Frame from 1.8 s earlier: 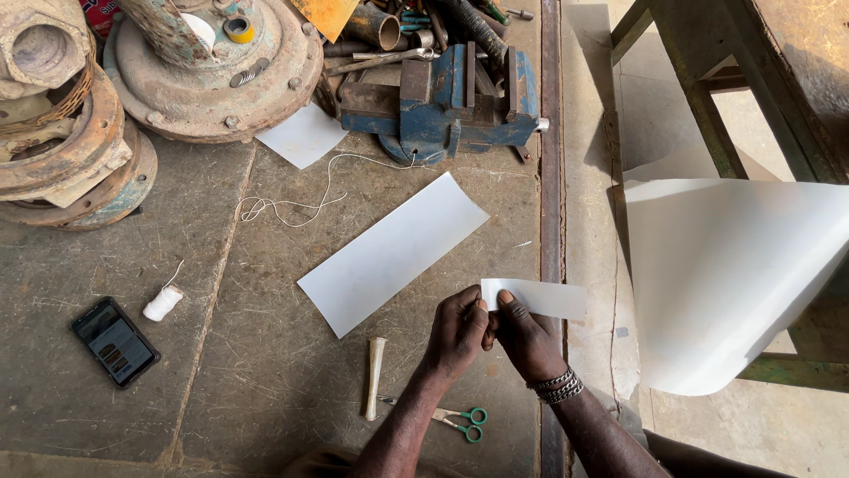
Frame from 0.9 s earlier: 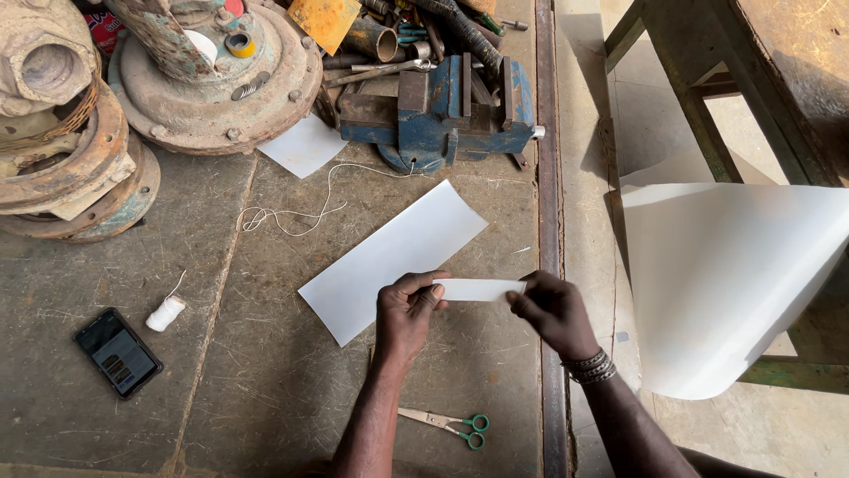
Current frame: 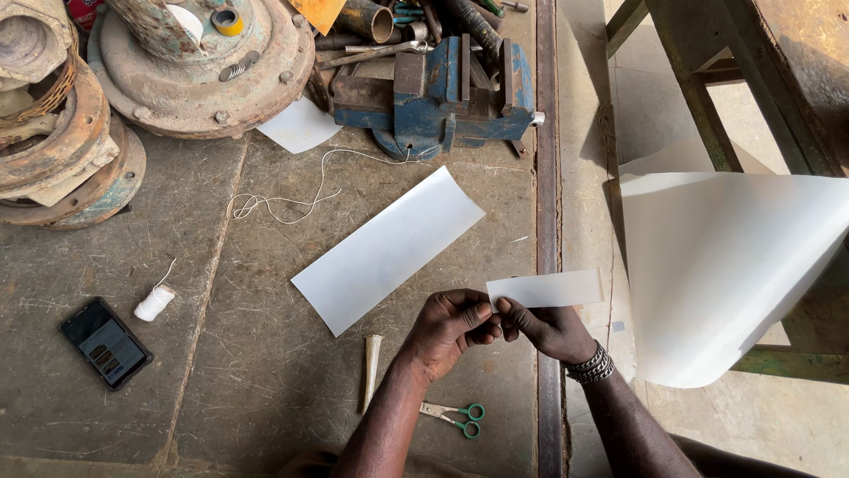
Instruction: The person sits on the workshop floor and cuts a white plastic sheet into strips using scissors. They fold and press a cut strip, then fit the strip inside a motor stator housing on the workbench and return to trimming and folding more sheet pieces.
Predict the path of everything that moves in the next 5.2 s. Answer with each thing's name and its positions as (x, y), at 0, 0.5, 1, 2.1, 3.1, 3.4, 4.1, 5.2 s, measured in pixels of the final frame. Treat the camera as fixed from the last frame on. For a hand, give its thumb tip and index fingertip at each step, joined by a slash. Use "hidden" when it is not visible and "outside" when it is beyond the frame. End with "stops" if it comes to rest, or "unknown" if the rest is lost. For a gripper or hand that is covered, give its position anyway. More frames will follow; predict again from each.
small white plastic strip: (545, 289) (542, 299) (537, 303) (523, 315) (529, 312) (524, 325) (518, 307) (520, 306)
left hand: (485, 306)/(492, 308) (486, 312)/(491, 312) (487, 309)/(487, 310) (481, 307)/(484, 308) (466, 299)/(471, 296) (473, 295)/(477, 300) (462, 292)/(471, 313) (474, 297)/(486, 316)
right hand: (507, 309)/(500, 308) (500, 314)/(498, 308) (495, 314)/(491, 311) (486, 306)/(481, 316) (488, 306)/(484, 315) (481, 309)/(481, 323) stops

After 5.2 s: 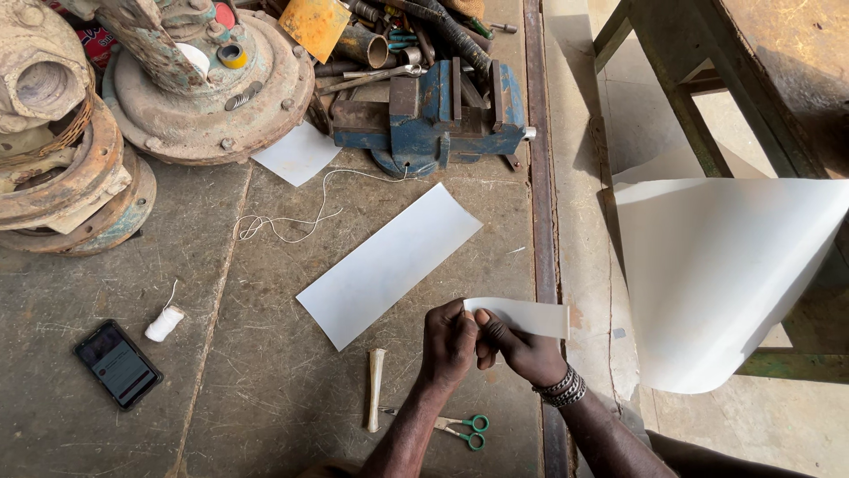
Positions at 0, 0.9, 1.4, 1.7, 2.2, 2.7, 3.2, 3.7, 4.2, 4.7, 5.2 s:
small white plastic strip: (519, 316) (528, 303) (524, 306) (480, 315) (480, 314) (480, 314) (480, 314) (480, 314) (480, 314) (474, 301) (462, 294)
large teal-handled scissors: (401, 40) (401, 40) (401, 40) (401, 40) (401, 40) (401, 40) (400, 31) outside (569, 278) (539, 303) (534, 301)
left hand: (472, 308)/(486, 327) (480, 309)/(484, 329) (477, 317)/(480, 333) (447, 322)/(438, 330) (346, 281)/(335, 283) (356, 307)/(305, 306) (363, 298)/(310, 302) (344, 255)/(311, 250) (550, 362)/(516, 312) (468, 300)/(462, 288) (508, 347)/(476, 302)
right hand: (485, 318)/(478, 330) (493, 302)/(486, 323) (491, 305)/(482, 327) (471, 324)/(464, 356) (476, 235)/(471, 242) (404, 66)/(402, 62) (405, 51)/(410, 36) outside (553, 282)/(566, 244) (518, 309)/(523, 284) (517, 311)/(520, 287)

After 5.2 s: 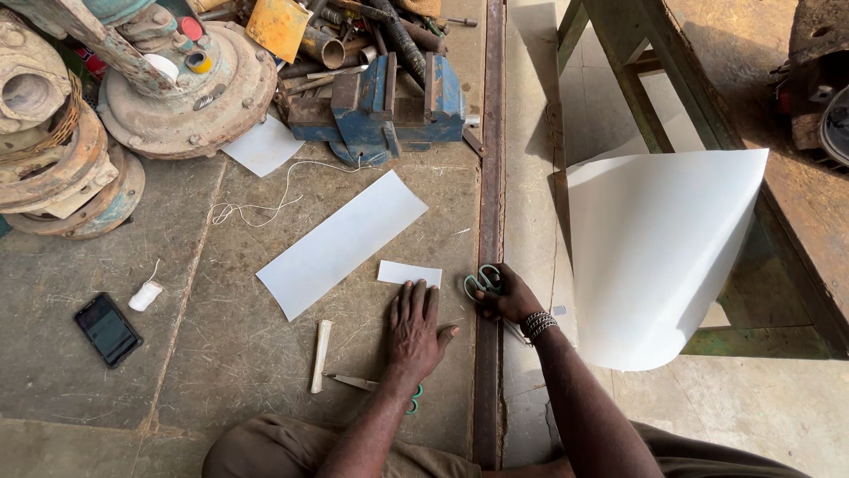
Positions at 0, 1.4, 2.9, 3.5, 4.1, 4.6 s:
small white plastic strip: (410, 274) (418, 277) (425, 281) (420, 275) (417, 268) (409, 277)
large teal-handled scissors: (487, 283) (456, 272) (461, 278) (478, 247) (464, 251) (465, 251)
left hand: (460, 326)/(432, 284) (477, 327)/(454, 286) (484, 336)/(457, 293) (432, 295)/(409, 289) (438, 294)/(440, 265) (468, 317)/(434, 277)
right hand: (474, 293)/(481, 271) (457, 280)/(445, 252) (470, 289)/(458, 260) (468, 262)/(479, 227) (453, 265)/(464, 231) (453, 266)/(464, 232)

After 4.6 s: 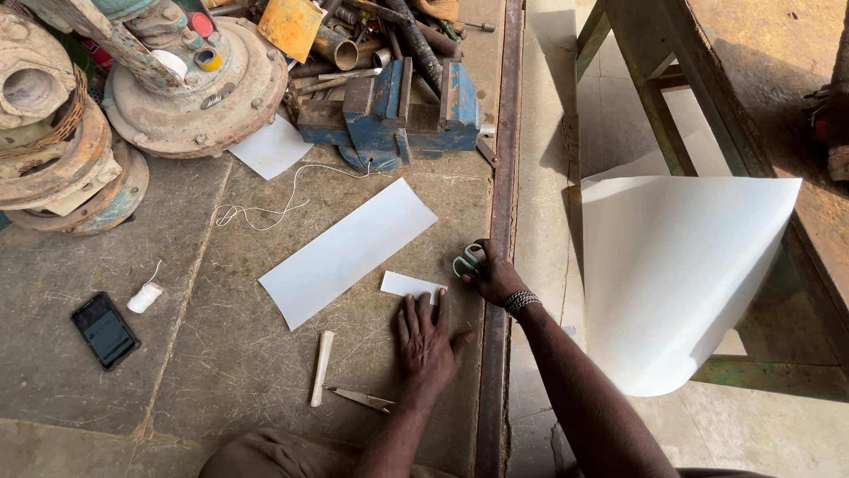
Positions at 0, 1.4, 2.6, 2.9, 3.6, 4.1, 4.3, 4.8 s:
small white plastic strip: (414, 287) (433, 288) (429, 284) (430, 286) (430, 287) (454, 277) stops
large teal-handled scissors: (472, 263) (465, 284) (465, 284) (467, 267) (472, 260) stops
left hand: (473, 330)/(439, 288) (491, 361)/(465, 309) (490, 359)/(461, 300) (487, 361)/(460, 300) (425, 343)/(411, 307) (286, 303)/(233, 290) (245, 305)/(144, 274) (230, 307)/(124, 272)
right hand: (459, 277)/(472, 243) (473, 299)/(469, 262) (469, 300)/(469, 264) (475, 289)/(472, 247) (447, 295)/(466, 284) (475, 278)/(479, 280) stops

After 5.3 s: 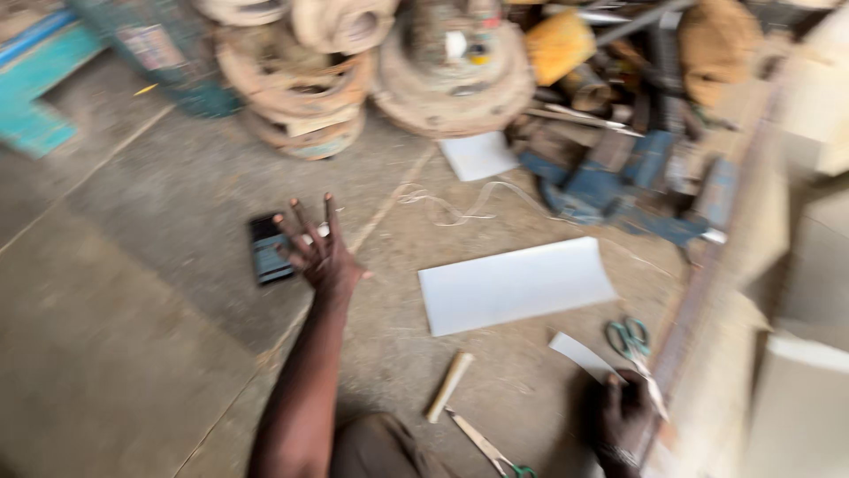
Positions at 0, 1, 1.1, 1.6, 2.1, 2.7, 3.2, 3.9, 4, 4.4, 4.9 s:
small white plastic strip: (584, 358) outside outside outside outside outside outside outside outside outside outside
left hand: (372, 271)/(328, 198) outside outside outside outside outside outside outside outside outside (639, 406)/(631, 377)
right hand: (612, 370)/(617, 368) outside outside outside outside outside outside outside outside outside outside

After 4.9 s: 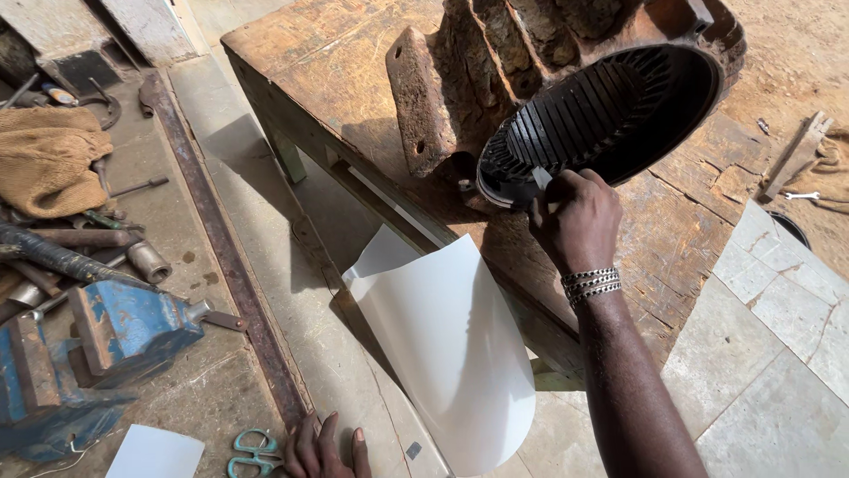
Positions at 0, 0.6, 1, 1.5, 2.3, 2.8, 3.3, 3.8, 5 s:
small white plastic strip: (541, 179) (542, 177) (537, 174) (537, 177) (531, 172) (529, 172) (520, 172) (523, 173) hidden
left hand: (354, 432)/(330, 420) (353, 427)/(332, 416) (353, 423)/(332, 414) (349, 423)/(330, 415) (349, 419)/(329, 412) (347, 417)/(327, 409) (345, 410)/(324, 404) (346, 409)/(325, 403) (352, 419)/(332, 411)
right hand: (545, 197)/(554, 197) (539, 191)/(550, 196) (536, 189)/(545, 174) (537, 257)/(538, 189) (527, 251)/(525, 185) (522, 248)/(527, 184) (516, 252)/(520, 191) (520, 251)/(523, 184) (547, 182)/(556, 158)

